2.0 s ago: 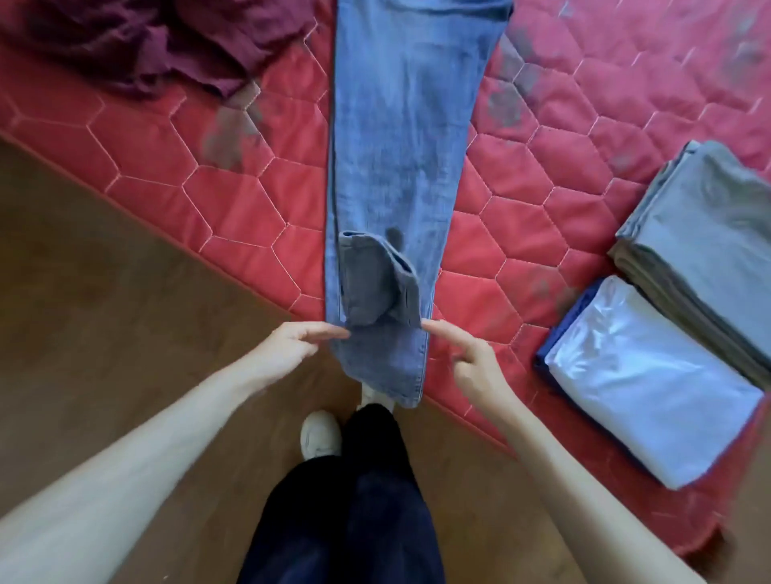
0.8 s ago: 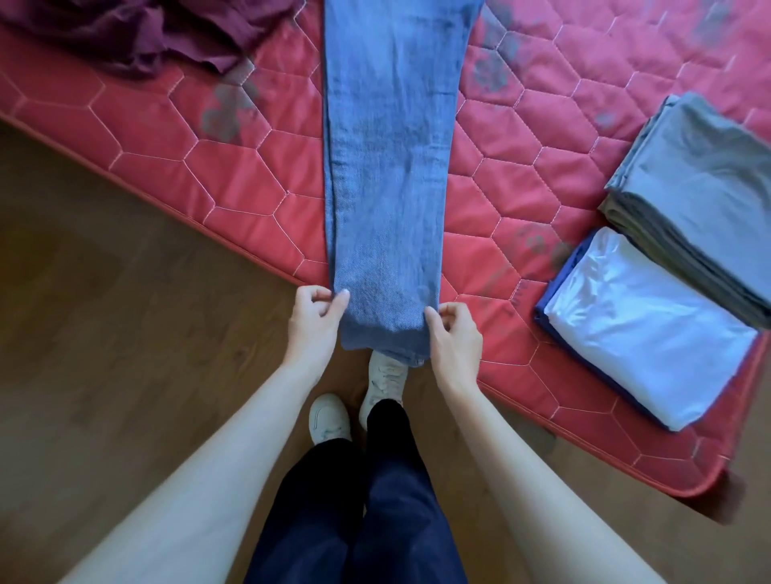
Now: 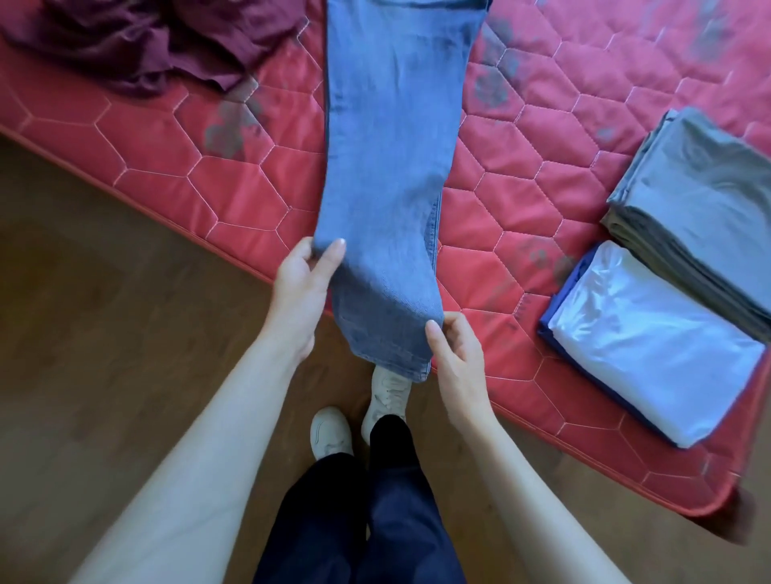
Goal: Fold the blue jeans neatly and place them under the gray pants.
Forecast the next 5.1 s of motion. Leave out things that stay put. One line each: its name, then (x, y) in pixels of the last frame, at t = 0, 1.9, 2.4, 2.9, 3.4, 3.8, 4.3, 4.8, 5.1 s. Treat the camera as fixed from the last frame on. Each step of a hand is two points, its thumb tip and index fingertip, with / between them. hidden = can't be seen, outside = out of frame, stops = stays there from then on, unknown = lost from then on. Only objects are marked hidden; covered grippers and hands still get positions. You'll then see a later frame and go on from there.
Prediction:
blue jeans: (392, 138) (395, 108) (399, 21) (407, 95) (408, 118) (404, 117) (405, 101) (399, 109) (401, 105)
left hand: (340, 244)/(343, 242) (349, 195)/(358, 207) (336, 102)/(341, 112) (372, 256)/(362, 255) (368, 223)/(351, 221) (372, 224)/(355, 214) (385, 122)/(380, 118) (368, 140)/(363, 135) (371, 186)/(358, 187)
right hand: (430, 324)/(425, 332) (417, 221)/(408, 229) (424, 99)/(433, 128) (452, 226)/(466, 251) (424, 219)/(417, 171) (428, 137)/(440, 137) (417, 138)/(423, 126) (430, 127)/(436, 114) (430, 147)/(434, 154)

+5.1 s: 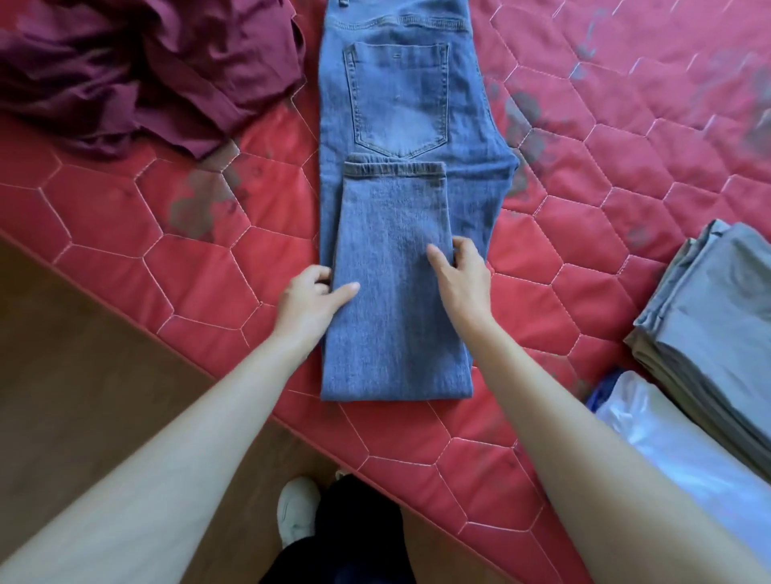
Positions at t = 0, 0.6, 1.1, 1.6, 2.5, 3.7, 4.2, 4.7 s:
blue jeans: (401, 199) (401, 234) (404, 217) (403, 215) (404, 228) (404, 243) (399, 238) (385, 226)
left hand: (358, 288)/(344, 285) (359, 415)/(343, 421) (354, 244)/(341, 242) (352, 220)/(345, 217) (378, 273)/(371, 226) (341, 391)/(359, 380) unknown
right hand: (432, 247)/(437, 255) (451, 385)/(451, 382) (437, 250)/(441, 255) (441, 225)/(445, 234) (421, 254)/(434, 213) (463, 392)/(446, 380) unknown

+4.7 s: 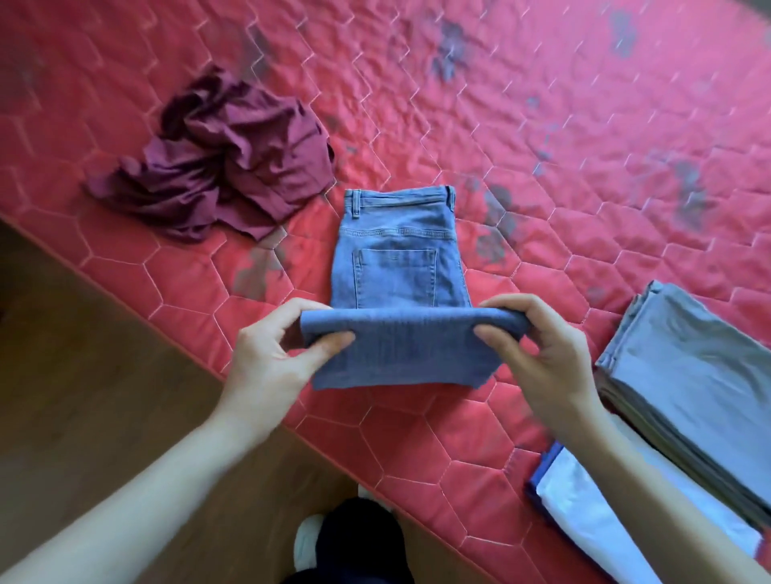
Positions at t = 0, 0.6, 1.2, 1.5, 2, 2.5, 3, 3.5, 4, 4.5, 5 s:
blue jeans: (400, 301) (398, 272) (394, 252) (394, 252) (394, 252) (399, 264) (396, 262) (401, 316) (410, 329) (491, 306) outside
left hand: (357, 335)/(344, 323) (359, 197)/(350, 210) (363, 218)/(379, 184) (382, 230)/(378, 202) (383, 298)/(379, 266) (398, 247)/(402, 219) (404, 223)/(415, 200) (356, 317)/(335, 283) (352, 324)/(331, 283) (430, 275)/(423, 223) (746, 294)/(757, 233)
right hand: (480, 323)/(483, 305) (430, 189)/(434, 184) (424, 190)/(426, 176) (404, 216)/(416, 194) (418, 287)/(435, 266) (450, 308)/(464, 289) (448, 301)/(458, 275) (447, 282)/(456, 256) (468, 329)/(488, 303) (548, 325)/(583, 302) outside

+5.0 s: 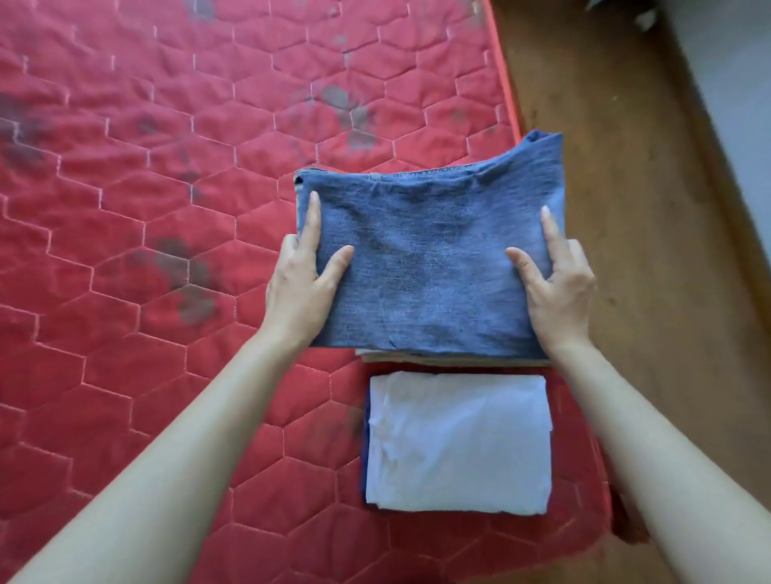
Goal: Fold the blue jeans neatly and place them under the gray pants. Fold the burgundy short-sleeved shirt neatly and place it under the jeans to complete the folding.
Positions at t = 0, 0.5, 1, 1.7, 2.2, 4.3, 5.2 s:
blue jeans: (430, 259) (459, 281) stops
burgundy shirt: outside outside outside outside outside outside (112, 439)
left hand: (346, 243)/(309, 185) (398, 274)/(375, 234) (410, 266)/(395, 230) (350, 303)/(340, 277) (57, 473)/(55, 449) (168, 538)/(174, 492) unknown
right hand: (511, 246)/(546, 210) (520, 276)/(539, 247) (506, 250)/(521, 220) (439, 267)/(439, 254) (151, 391)/(165, 369) (247, 537)/(214, 487) unknown

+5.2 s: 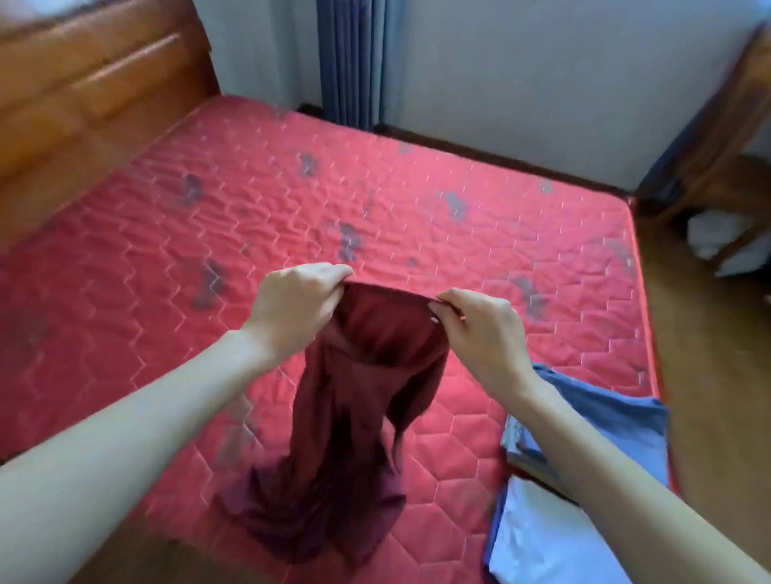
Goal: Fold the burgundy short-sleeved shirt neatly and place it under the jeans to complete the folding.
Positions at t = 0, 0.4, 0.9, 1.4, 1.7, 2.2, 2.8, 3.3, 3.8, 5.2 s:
burgundy shirt: (355, 421) (374, 239) (401, 1) outside (336, 82) (364, 153) (360, 131) (300, 149) (360, 125) (374, 125)
left hand: (344, 281)/(348, 277) outside unknown
right hand: (435, 302)/(435, 306) outside unknown

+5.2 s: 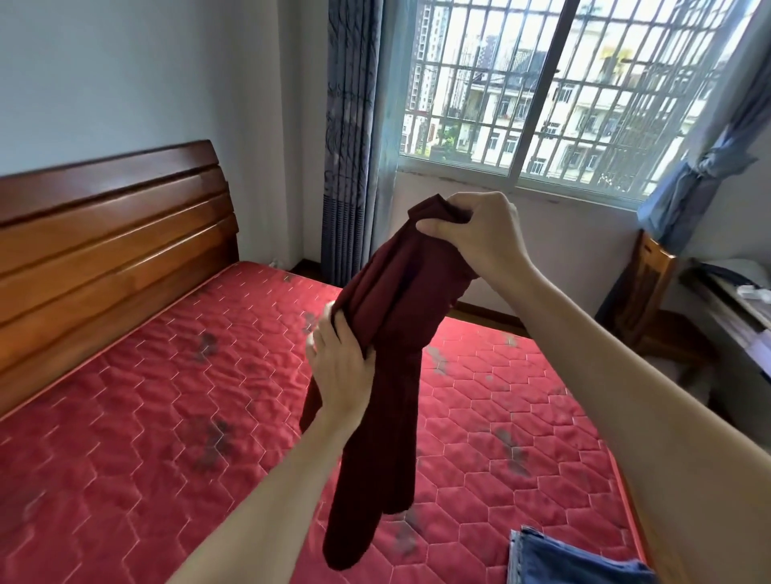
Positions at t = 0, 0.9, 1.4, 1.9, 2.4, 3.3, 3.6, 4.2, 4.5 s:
burgundy shirt: (385, 355) (399, 359) (431, 359) (437, 370) (430, 386) (424, 414) (442, 438) (458, 536) (372, 558)
left hand: (371, 354)/(340, 316) (381, 345)/(357, 322) (403, 357)/(413, 345) (444, 346)/(428, 303) (435, 354)/(429, 352) (372, 421)/(360, 419) (356, 430)/(349, 415) (358, 540)/(370, 499) (312, 546)/(313, 534)
right hand: (417, 219)/(427, 218) (423, 212)/(428, 203) (454, 217)/(459, 207) (452, 224)/(458, 214) (457, 247)/(461, 238) (480, 272)/(486, 262) (513, 280)/(515, 266) (518, 316)/(516, 304) (379, 434)/(392, 430)

